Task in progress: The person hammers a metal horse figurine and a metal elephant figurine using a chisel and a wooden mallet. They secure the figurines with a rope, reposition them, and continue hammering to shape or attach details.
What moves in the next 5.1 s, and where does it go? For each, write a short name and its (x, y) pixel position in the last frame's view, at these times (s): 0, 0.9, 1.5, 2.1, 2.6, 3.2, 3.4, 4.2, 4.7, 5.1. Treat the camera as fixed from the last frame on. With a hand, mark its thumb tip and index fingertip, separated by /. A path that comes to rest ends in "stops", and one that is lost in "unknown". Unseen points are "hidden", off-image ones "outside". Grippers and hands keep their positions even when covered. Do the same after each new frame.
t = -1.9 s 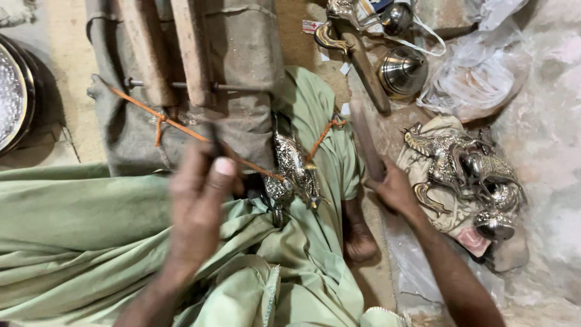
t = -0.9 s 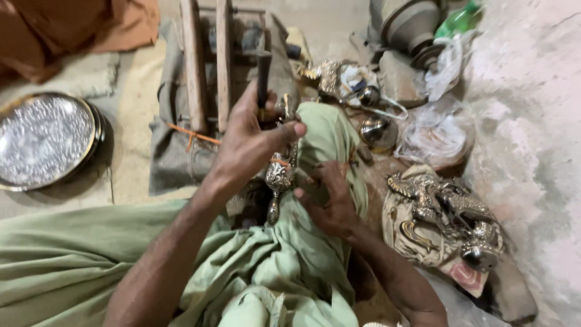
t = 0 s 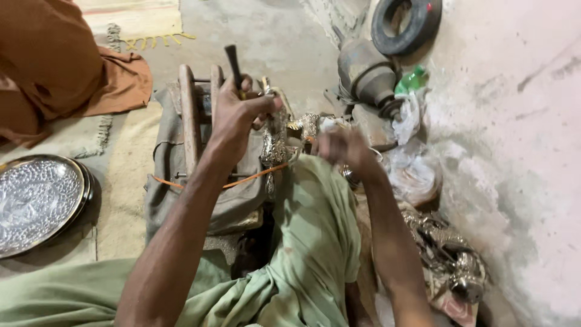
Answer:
dark-handled chisel: (234, 68) outside (160, 44) (134, 69) (207, 178) (223, 244) (200, 267) (299, 175) (165, 48) (160, 54)
metal horse figurine: (274, 141) (276, 92) (309, 95) (432, 217) (440, 221) stops
metal horse figurine: (311, 127) (311, 127) (311, 127) (311, 127) (311, 127) (298, 120) (319, 117) (360, 84) (324, 163) (205, 235)
orange rope: (250, 178) (234, 197) (220, 207) (220, 207) (220, 207) (220, 207) (220, 207) (185, 183) (197, 96) (192, 97)
white face mask: (334, 125) (334, 125) (334, 125) (334, 125) (327, 125) (313, 126) stops
left hand: (279, 102)/(250, 87) (272, 23)/outside (234, 38)/(222, 17) (147, 109)/(138, 92) (193, 205)/(191, 185) (203, 245)/(208, 227) (179, 267)/(177, 257) (284, 205)/(290, 199) (186, 86)/(183, 77) (181, 91)/(183, 75)
right hand: (322, 136)/(309, 151) (297, 174)/(284, 159) (318, 151)/(342, 119) (465, 266)/(479, 239) (308, 123)/(324, 110) (279, 124)/(307, 95) (299, 116)/(326, 98) (346, 105)/(364, 59) (321, 172)/(315, 111) (228, 241)/(174, 215)

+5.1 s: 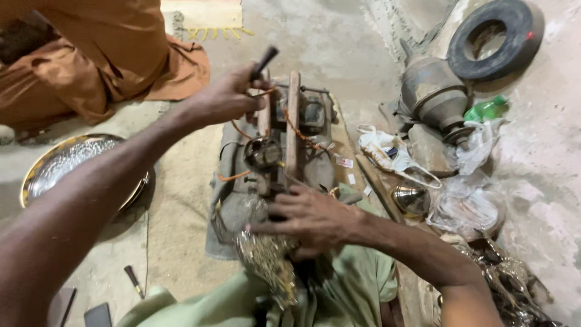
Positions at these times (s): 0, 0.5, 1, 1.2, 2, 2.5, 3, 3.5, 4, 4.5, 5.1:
dark-handled chisel: (263, 62) (283, 148) (207, 128) (222, 122) (302, 92) (260, 107) (278, 120) (251, 99) (271, 114) (302, 107) (328, 143)
wooden mallet stick: hidden hidden hidden hidden hidden hidden hidden hidden hidden (392, 217) (389, 176)
metal horse figurine: (265, 250) (265, 222) (267, 222) (267, 222) (267, 222) (267, 222) (263, 223) (263, 221) (264, 220) (264, 219) (269, 215)
orange rope: (281, 109) (289, 131) (255, 150) (258, 129) (329, 143) (284, 152) (303, 171) (301, 179) stops
left hand: (276, 103)/(279, 86) (270, 156)/(278, 139) (206, 152)/(196, 149) (216, 153)/(200, 146) (313, 119)/(302, 118) (259, 137)/(272, 104) (294, 155)/(281, 129) (282, 127)/(258, 78) (282, 132)/(286, 113) (287, 130)/(298, 103) (297, 145)/(335, 131)
right hand: (292, 263)/(247, 230) (301, 168)/(304, 133) (316, 150)/(325, 148) (304, 112)/(315, 122) (358, 177)/(356, 177) (352, 194)/(337, 188) (329, 173)/(322, 168) (395, 257)/(402, 246) (379, 254)/(378, 242) (396, 225)/(391, 233) (367, 214)/(375, 205)

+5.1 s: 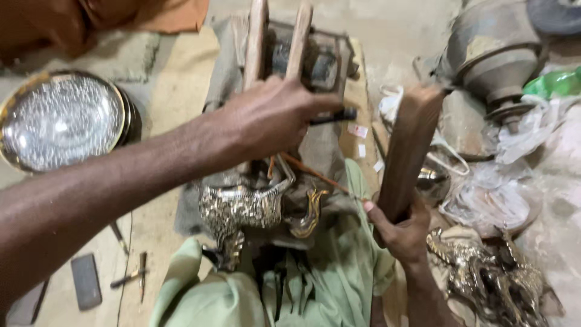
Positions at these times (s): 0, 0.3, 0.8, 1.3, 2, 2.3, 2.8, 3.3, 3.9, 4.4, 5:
dark-handled chisel: (333, 115) (334, 118) (324, 108) (330, 127) (335, 133) (327, 114) (279, 104) (263, 126) (317, 102) (324, 126) (325, 125)
wooden mallet stick: (408, 159) (411, 156) (385, 131) (395, 172) (405, 173) (396, 137) (386, 55) (358, 116) (404, 110) (391, 152) (404, 146)
left hand: (291, 115)/(345, 99) (296, 111)/(343, 99) (286, 120)/(323, 98) (293, 116)/(333, 119) (296, 121)/(350, 121) (283, 107)/(326, 105) (264, 127)/(275, 89) (273, 128)/(275, 102) (280, 118)/(316, 95) (292, 120)/(333, 113) (291, 120)/(334, 112)
right hand: (371, 203)/(383, 193) (372, 196)/(395, 177) (384, 175)/(402, 145) (358, 207)/(366, 213) (362, 197)/(376, 197) (386, 176)/(405, 154) (438, 118)/(447, 78) (444, 147)/(443, 116) (391, 151)/(415, 131) (374, 165)/(396, 154) (373, 164)/(391, 158)

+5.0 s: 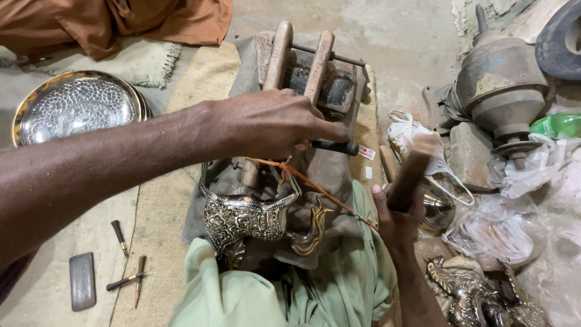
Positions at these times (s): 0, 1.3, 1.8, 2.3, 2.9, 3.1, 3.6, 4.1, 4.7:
dark-handled chisel: (336, 146) (268, 125) (291, 111) (325, 140) (326, 152) (329, 161) (334, 151) (324, 129) (276, 98)
wooden mallet stick: (410, 173) (342, 87) (445, 72) (437, 147) (393, 161) (393, 176) (505, 184) (406, 126) (369, 32)
left hand: (304, 138)/(346, 134) (285, 139)/(268, 110) (270, 131)/(293, 92) (288, 127)/(330, 130) (298, 130)/(339, 138) (300, 133)/(338, 150) (295, 133)/(346, 137) (291, 113)/(335, 116) (281, 123)/(274, 82)
right hand: (378, 187)/(396, 183) (435, 96)/(428, 65) (424, 117)/(438, 101) (401, 168)/(416, 156) (404, 170)/(408, 168) (408, 166)/(422, 163) (416, 171)/(450, 161) (432, 142)/(443, 122) (453, 65)/(422, 23)

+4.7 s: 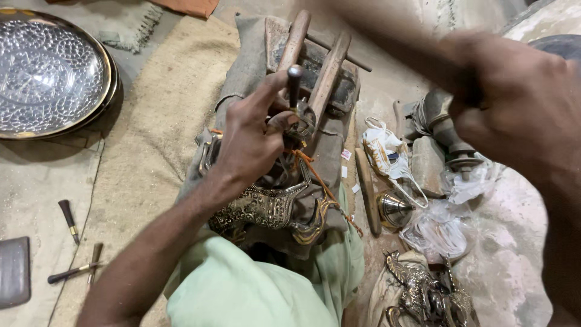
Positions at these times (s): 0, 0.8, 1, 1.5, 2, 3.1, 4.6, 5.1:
dark-handled chisel: (294, 87) (304, 88) (324, 96) (336, 134) (343, 120) (320, 92) (209, 103) (203, 101)
wooden mallet stick: (399, 41) (419, 55) (425, 88) (466, 158) (427, 146) (462, 59) (341, 191) (324, 234)
metal horse figurine: (252, 208) (252, 208) (252, 208) (252, 208) (252, 208) (252, 208) (252, 208) (229, 216)
left hand: (292, 113)/(298, 71) (290, 112)/(309, 73) (287, 107)/(326, 90) (302, 124)/(346, 127) (316, 101)/(352, 111) (300, 101)/(331, 80) (206, 115)/(199, 124) (203, 141)/(182, 143)
right hand: (466, 85)/(451, 44) (440, 111)/(462, 75) (432, 131)/(457, 110) (417, 164)/(443, 155) (428, 159)/(451, 148) (431, 113)/(451, 86) (336, 250)/(338, 217) (304, 261)/(302, 229)

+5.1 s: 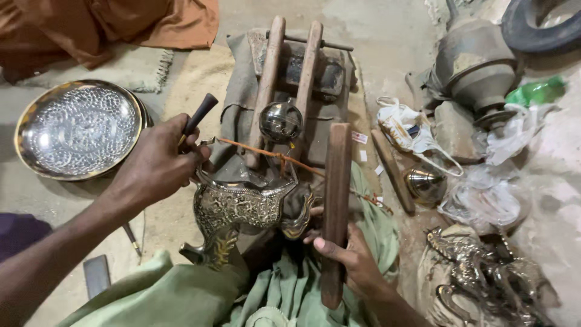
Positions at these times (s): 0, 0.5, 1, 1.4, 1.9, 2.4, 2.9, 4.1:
dark-handled chisel: (199, 114) (250, 185) (217, 170) (228, 186) (240, 138) (288, 159) (298, 162) (310, 184)
wooden mallet stick: (336, 213) (304, 262) (300, 241) (326, 238) (345, 238) (377, 181) (363, 171) (368, 227)
metal horse figurine: (238, 207) (247, 276) (239, 261) (262, 272) (260, 268) stops
left hand: (207, 147)/(189, 153) (220, 225)/(228, 223) (217, 205)/(205, 205) (231, 222)/(222, 220) (233, 163)/(235, 156) (279, 177)/(292, 146) (274, 183)/(298, 151) (286, 189)/(316, 174)
right hand: (318, 241)/(316, 213) (290, 299)/(285, 268) (279, 263)/(275, 242) (310, 272)/(309, 253) (322, 268)/(325, 263) (372, 229)/(393, 197) (382, 222)/(391, 181) (353, 258)/(378, 235)

